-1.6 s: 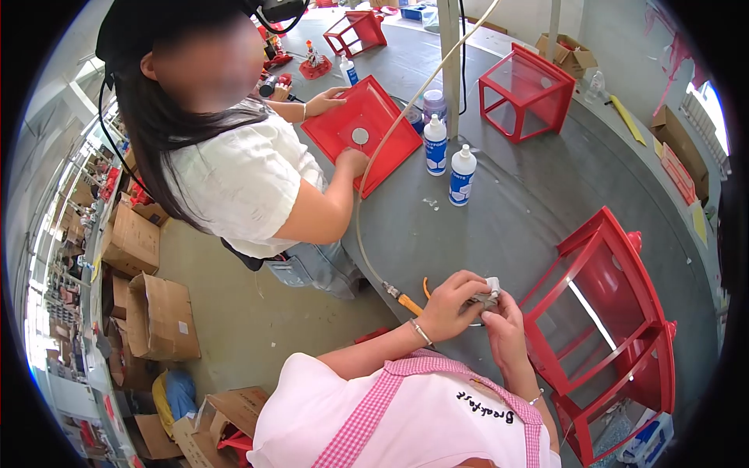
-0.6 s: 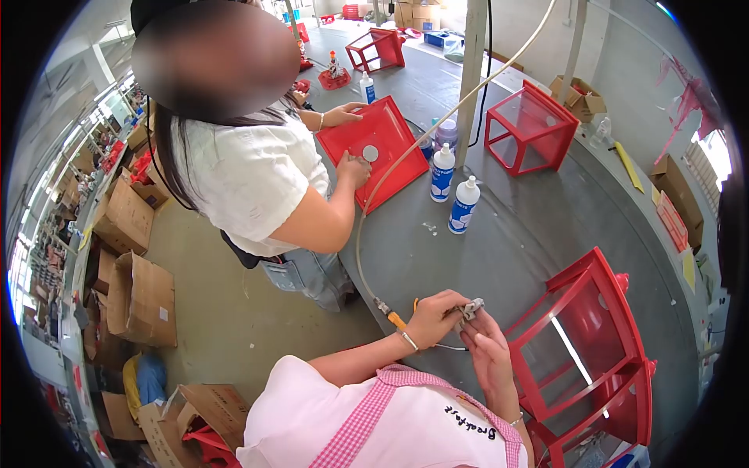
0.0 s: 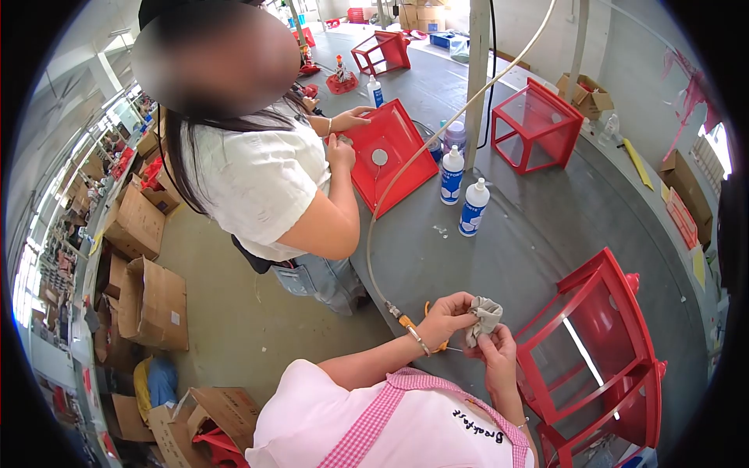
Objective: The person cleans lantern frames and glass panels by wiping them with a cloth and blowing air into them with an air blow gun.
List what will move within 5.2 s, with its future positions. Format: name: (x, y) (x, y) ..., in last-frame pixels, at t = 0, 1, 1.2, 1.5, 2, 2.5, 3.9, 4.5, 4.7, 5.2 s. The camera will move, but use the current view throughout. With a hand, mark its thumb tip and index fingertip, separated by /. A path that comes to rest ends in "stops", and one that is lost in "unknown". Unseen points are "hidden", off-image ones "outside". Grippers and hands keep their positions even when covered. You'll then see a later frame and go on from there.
gray wiping cloth: (483, 318) (487, 321) (486, 320) (485, 321) (482, 316) (477, 320) (478, 328) (476, 327) (476, 330) (479, 338)
red lantern frame with glass panels: (584, 337) (584, 337) (584, 337) (584, 337) (584, 337) (580, 337) (579, 335) (580, 286) (571, 282) (570, 282)
left hand: (476, 316)/(482, 308) (480, 324)/(485, 314) (479, 323)/(484, 313) (479, 321)/(484, 313) (477, 315)/(481, 306) (473, 317)/(477, 308) (475, 324)/(477, 320) (474, 322)/(476, 318) (476, 328)/(477, 322) (478, 334)/(480, 330)
right hand: (483, 332)/(482, 325) (484, 332)/(487, 328) (483, 332)/(487, 327) (482, 334)/(487, 327) (481, 338)/(485, 327) (621, 321)/(634, 301) (636, 301)/(639, 296) (638, 253)/(641, 255) (620, 245)/(624, 246) (616, 244)/(623, 246)

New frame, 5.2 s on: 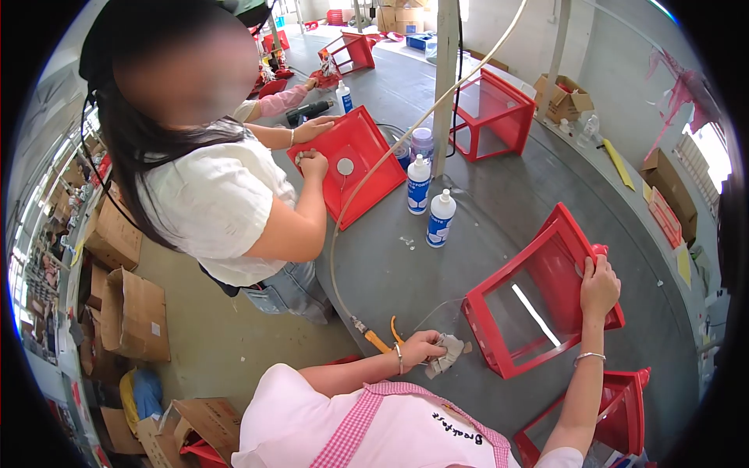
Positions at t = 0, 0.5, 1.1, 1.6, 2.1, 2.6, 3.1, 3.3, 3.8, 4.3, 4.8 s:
gray wiping cloth: (446, 353) (444, 357) (441, 354) (446, 355) (448, 360) (452, 361) (461, 355) (470, 358) (509, 355) (530, 342) (504, 322)
left hand: (445, 350)/(447, 346) (444, 353)/(446, 349) (441, 351)/(442, 347) (445, 353)/(447, 349) (447, 357)/(449, 354) (450, 359)/(453, 354) (461, 350)/(467, 346) (480, 342)/(486, 340) (505, 354)/(514, 349) (523, 348)/(530, 344) (540, 295)/(545, 290)

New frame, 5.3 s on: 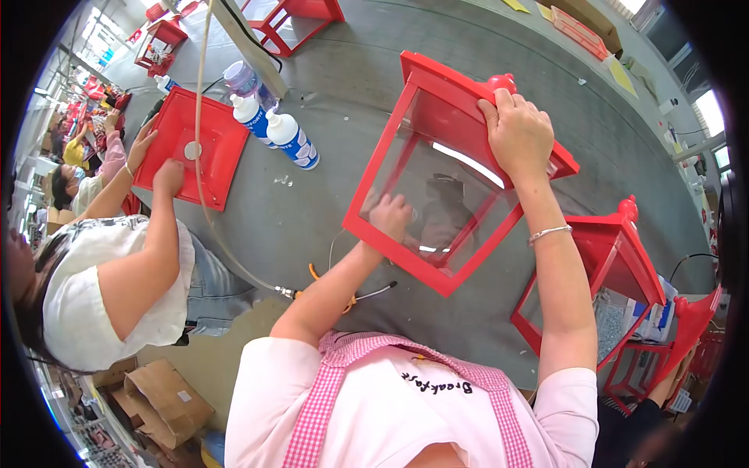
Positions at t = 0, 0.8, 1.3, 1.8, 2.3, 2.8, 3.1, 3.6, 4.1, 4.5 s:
gray wiping cloth: (377, 205) hidden hidden hidden hidden hidden hidden (483, 176) (442, 252) hidden
red lantern frame with glass panels: (451, 173) (443, 170) (444, 165) (446, 169) (452, 168) (447, 167) (447, 168) (450, 168) (443, 172) (433, 180)
left hand: (411, 217)/(409, 216) (439, 179)/(442, 174) (456, 158)/(457, 150) (425, 179)/(429, 174) (463, 182)/(472, 176) (442, 200)/(446, 197) (410, 188)/(412, 185) (480, 190)/(483, 184) (437, 264)/(437, 257) (448, 254)/(441, 250)

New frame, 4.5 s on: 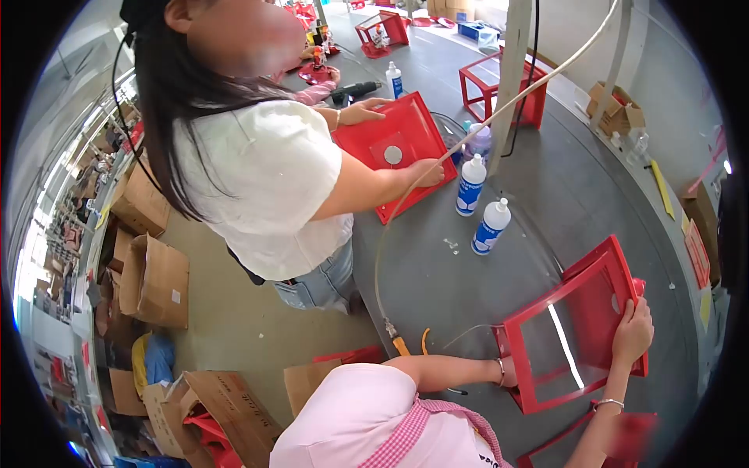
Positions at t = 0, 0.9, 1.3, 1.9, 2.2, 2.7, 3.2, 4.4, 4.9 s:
gray wiping cloth: hidden hidden hidden hidden hidden hidden hidden (540, 338) (568, 313)
red lantern frame with glass panels: (570, 330) (572, 330) (571, 330) (574, 330) (583, 325) (566, 336) (563, 344) (572, 345) (575, 336)
left hand: (523, 385)/(519, 379) (527, 383)/(519, 382) (519, 388)/(519, 380) (520, 387)/(519, 380) (522, 363)/(520, 360) (510, 331)/(508, 328) (532, 325)/(534, 321) (527, 341)/(537, 339) (556, 336)/(565, 333)
right hand: (633, 301)/(640, 299) (634, 304)/(640, 302) (634, 303)/(640, 302) (624, 269)/(628, 268) (652, 289)/(653, 282) (612, 398)/(624, 389) (643, 376)/(655, 355) (614, 343)/(637, 327) (615, 344)/(637, 326)

